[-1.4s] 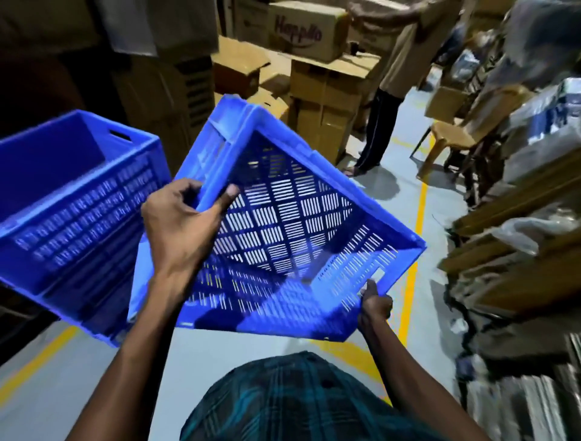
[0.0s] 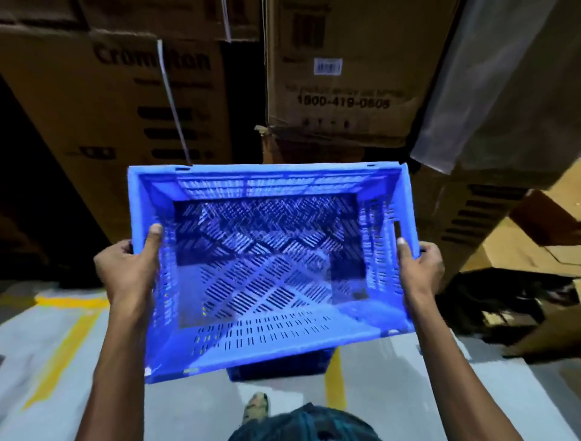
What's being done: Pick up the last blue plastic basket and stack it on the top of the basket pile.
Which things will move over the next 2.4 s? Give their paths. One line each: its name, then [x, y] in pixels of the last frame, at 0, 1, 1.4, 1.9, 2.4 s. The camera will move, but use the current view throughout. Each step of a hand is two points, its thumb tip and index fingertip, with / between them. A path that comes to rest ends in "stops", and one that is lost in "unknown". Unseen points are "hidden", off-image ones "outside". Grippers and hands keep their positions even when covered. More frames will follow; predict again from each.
blue plastic basket: [272, 264] [274, 196] [279, 193] [290, 185] [296, 182]
left hand: [153, 221]/[152, 257] [201, 156]/[198, 167] [209, 164]/[190, 174] [288, 180]/[275, 178] [294, 198]/[287, 199]
right hand: [405, 240]/[411, 248] [360, 159]/[369, 176] [355, 163]/[386, 163] [326, 181]/[336, 170] [332, 200]/[336, 195]

